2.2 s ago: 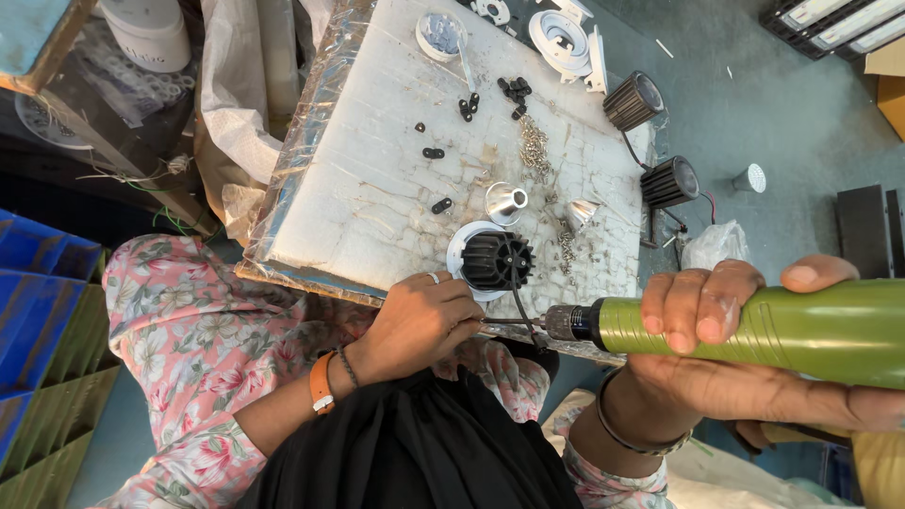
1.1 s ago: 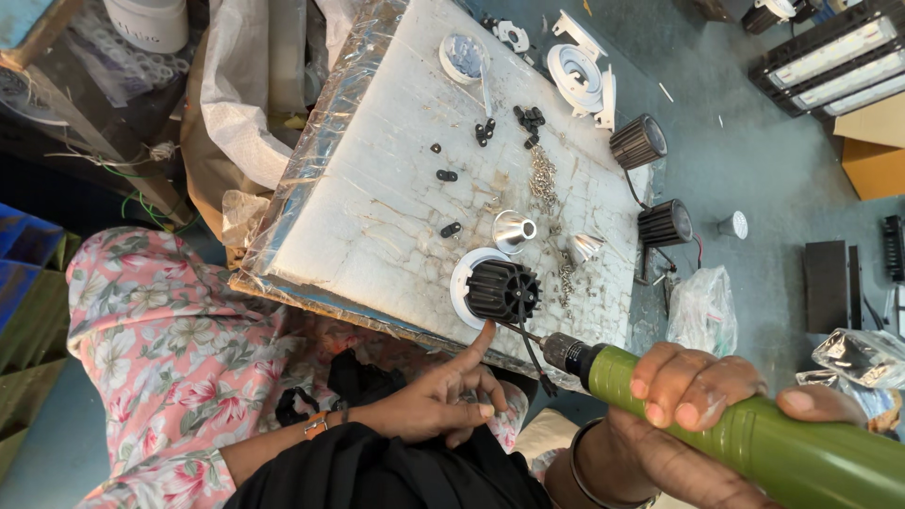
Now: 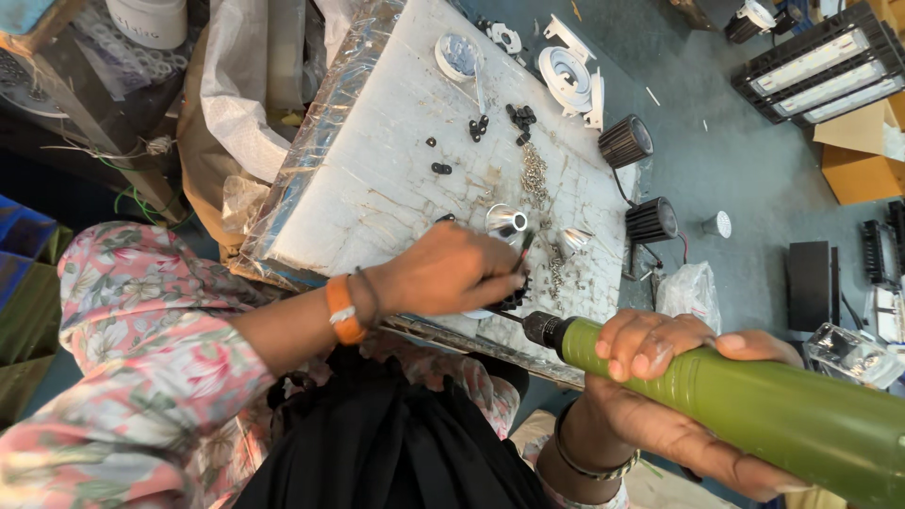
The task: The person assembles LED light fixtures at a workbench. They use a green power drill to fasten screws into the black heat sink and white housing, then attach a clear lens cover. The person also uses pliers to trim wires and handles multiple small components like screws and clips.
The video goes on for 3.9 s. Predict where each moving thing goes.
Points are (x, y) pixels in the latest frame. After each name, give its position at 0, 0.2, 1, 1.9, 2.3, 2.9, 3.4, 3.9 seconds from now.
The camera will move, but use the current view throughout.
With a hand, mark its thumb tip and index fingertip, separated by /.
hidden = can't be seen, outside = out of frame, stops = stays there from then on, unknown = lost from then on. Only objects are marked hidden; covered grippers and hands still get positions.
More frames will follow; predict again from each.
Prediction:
green electric screwdriver: (735, 403) (727, 403) (690, 370) outside outside (868, 443) (812, 472) (806, 446)
black LED fixture with white trim ring: (501, 291) (491, 294) (486, 286) (495, 264) (490, 259) (482, 331) (490, 346) (477, 331)
left hand: (515, 289)/(504, 278) (533, 271)/(523, 267) (523, 266)/(508, 266) (530, 218)/(512, 222) (528, 219)/(507, 225) (517, 299)/(516, 297) (484, 347)/(511, 310) (518, 321)/(494, 277)
right hand: (796, 506)/(715, 354) outside/(695, 352) (746, 446)/(704, 337) outside/(878, 353) outside/(863, 356) outside/(818, 379) outside/(761, 413) outside/(738, 410)

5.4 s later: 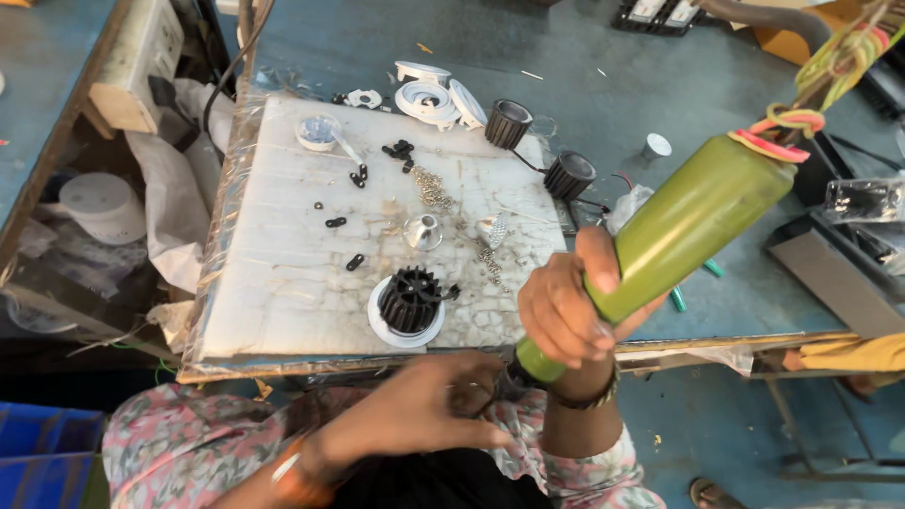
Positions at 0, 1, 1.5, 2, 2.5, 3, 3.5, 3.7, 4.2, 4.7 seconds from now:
green electric screwdriver: (665, 240) (643, 226) (606, 198) (584, 189) (583, 202) (704, 136) outside outside outside outside
black LED fixture with white trim ring: (409, 304) (405, 303) (417, 301) (417, 293) (419, 297) (422, 297) (410, 299) (403, 300) (389, 296) (490, 285)
left hand: (498, 443)/(498, 391) (436, 288)/(449, 265) (439, 285)/(449, 278) (442, 279)/(450, 268) (440, 279)/(450, 269) (429, 315)/(447, 261) (364, 261)/(409, 256) (378, 278)/(424, 278) (357, 279)/(411, 289) (489, 300)/(480, 243)
right hand: (690, 268)/(617, 288) (761, 275)/(598, 222) (698, 217)/(555, 194) (693, 202)/(538, 182) (656, 243)/(526, 199) (821, 145)/(657, 108) outside outside outside (587, 207)/(532, 146)

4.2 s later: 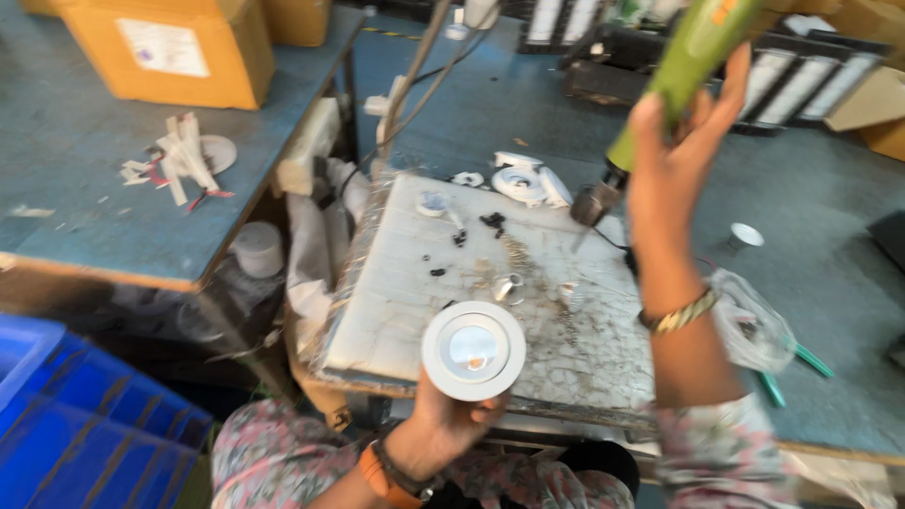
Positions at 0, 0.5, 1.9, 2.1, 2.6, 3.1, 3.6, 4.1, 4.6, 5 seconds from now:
green electric screwdriver: (679, 78) outside stops
black LED fixture with white trim ring: (474, 351) (543, 358) (679, 179) (687, 195) stops
left hand: (449, 333)/(493, 346) (563, 359)/(557, 310) (527, 225)/(528, 215) (536, 227)/(523, 230) (528, 245)/(511, 256) (519, 236)/(509, 248) (529, 228)/(511, 245) (525, 237)/(512, 247) (516, 244)/(528, 237) (531, 273)/(545, 275)
right hand: (646, 106)/(720, 67) (653, 286)/(606, 235) (659, 179)/(686, 147) (667, 211)/(678, 184) (720, 240)/(724, 216) (836, 293)/(775, 238) (782, 335)/(732, 341) (728, 356)/(683, 365) (720, 351)/(678, 363) (702, 355)/(667, 365)

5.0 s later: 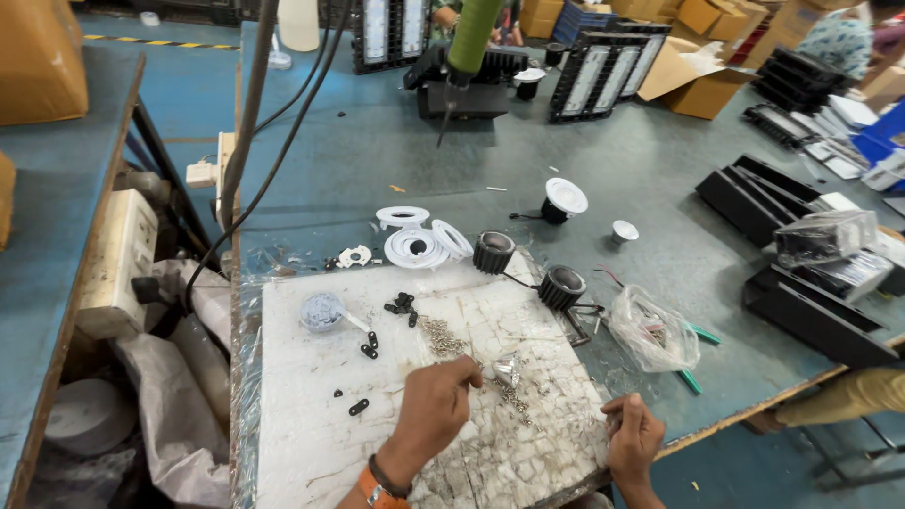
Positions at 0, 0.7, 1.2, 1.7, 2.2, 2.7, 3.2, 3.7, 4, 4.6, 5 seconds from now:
black finned LED heat sink with wire: (560, 287) (560, 287) (560, 287) (560, 287) (588, 290) (457, 483) outside hidden hidden hidden outside
black finned LED heat sink with wire: hidden hidden hidden hidden (540, 166) (540, 166) (540, 166) (540, 166) (536, 156) (535, 225) (594, 430)
left hand: (457, 385)/(473, 384) outside/(273, 489) outside outside outside/(213, 503) outside outside/(457, 497) (405, 482)/(378, 439) (402, 449)/(380, 413) (400, 436)/(378, 396) outside/(415, 500)
right hand: (636, 399)/(607, 414) (632, 415)/(605, 434) (616, 439)/(594, 452) (566, 325)/(588, 301) (574, 296)/(601, 275) outside/(450, 454) outside/(454, 494) (560, 151)/(563, 140) (541, 169)/(543, 152) (555, 239)/(554, 233) (598, 456)/(599, 440)

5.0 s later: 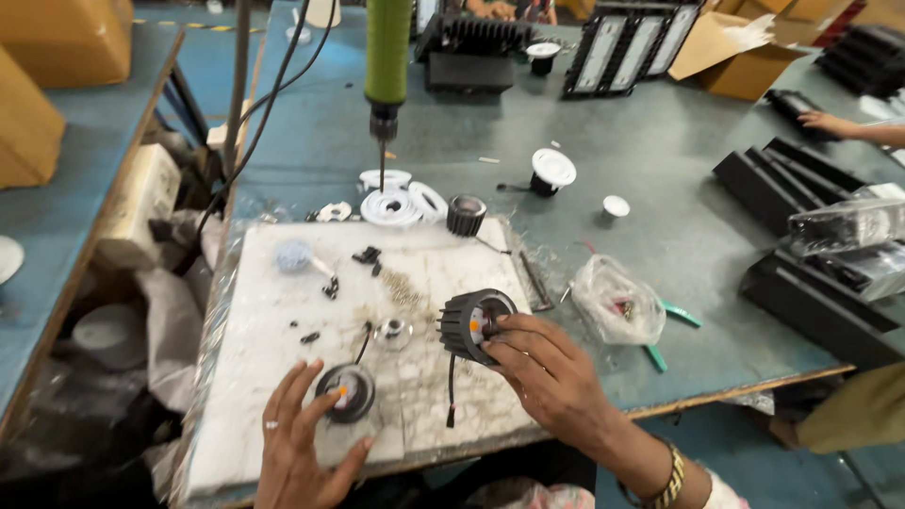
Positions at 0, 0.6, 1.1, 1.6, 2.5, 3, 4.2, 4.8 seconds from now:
black finned LED heat sink with wire: (475, 325) (455, 392) (503, 449) (499, 451) (384, 489) (378, 508) outside outside
green-handled wire stripper pliers: (662, 329) (662, 329) (662, 329) (662, 329) (657, 333) (549, 486) (456, 497) (457, 492)
left hand: (360, 439)/(330, 395) (374, 451)/(377, 405) (528, 501)/(514, 419) (527, 485)/(507, 408) outside/(397, 445) outside/(380, 467) outside outside
right hand: (494, 362)/(488, 341) (485, 409)/(477, 391) (537, 454)/(512, 437) (555, 408)/(537, 399) (647, 362)/(656, 308) outside/(541, 427) outside/(425, 458) (486, 500)/(426, 458)

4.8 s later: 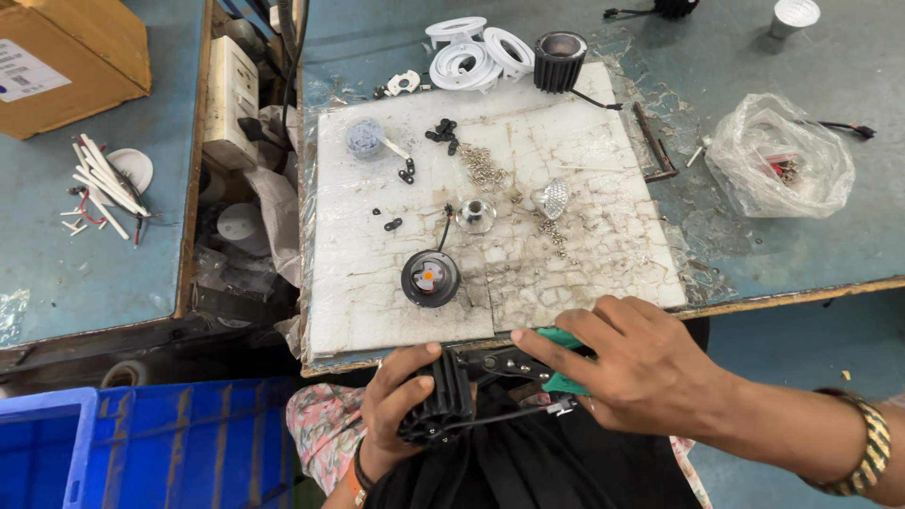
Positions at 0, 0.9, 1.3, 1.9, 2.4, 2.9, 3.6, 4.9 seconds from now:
black finned LED heat sink with wire: (430, 279) (430, 279) (430, 279) (430, 279) (430, 279) (428, 270) (432, 273) (401, 287)
black finned LED heat sink with wire: (436, 397) (446, 376) (594, 164) (611, 133) (597, 120) stops
green-handled wire stripper pliers: (554, 363) (709, 282) (707, 247) (713, 247) (695, 221) stops
shiny silver reflector cone: (477, 215) (477, 215) (477, 215) (477, 215) (477, 215) (477, 215) (477, 215) (495, 445)
left hand: (472, 386)/(421, 377) (483, 401)/(432, 344) (591, 203)/(630, 126) (590, 126)/(681, 77) (377, 279)/(367, 253) (436, 296)/(395, 241) (446, 300)/(406, 243) (390, 307)/(335, 260)
right hand: (586, 373)/(519, 331) (704, 308)/(713, 229) (676, 265)/(714, 215) (700, 248)/(720, 219) (622, 255)/(616, 241) (484, 264)/(482, 245) (432, 306)/(436, 281) (493, 457)/(468, 445)

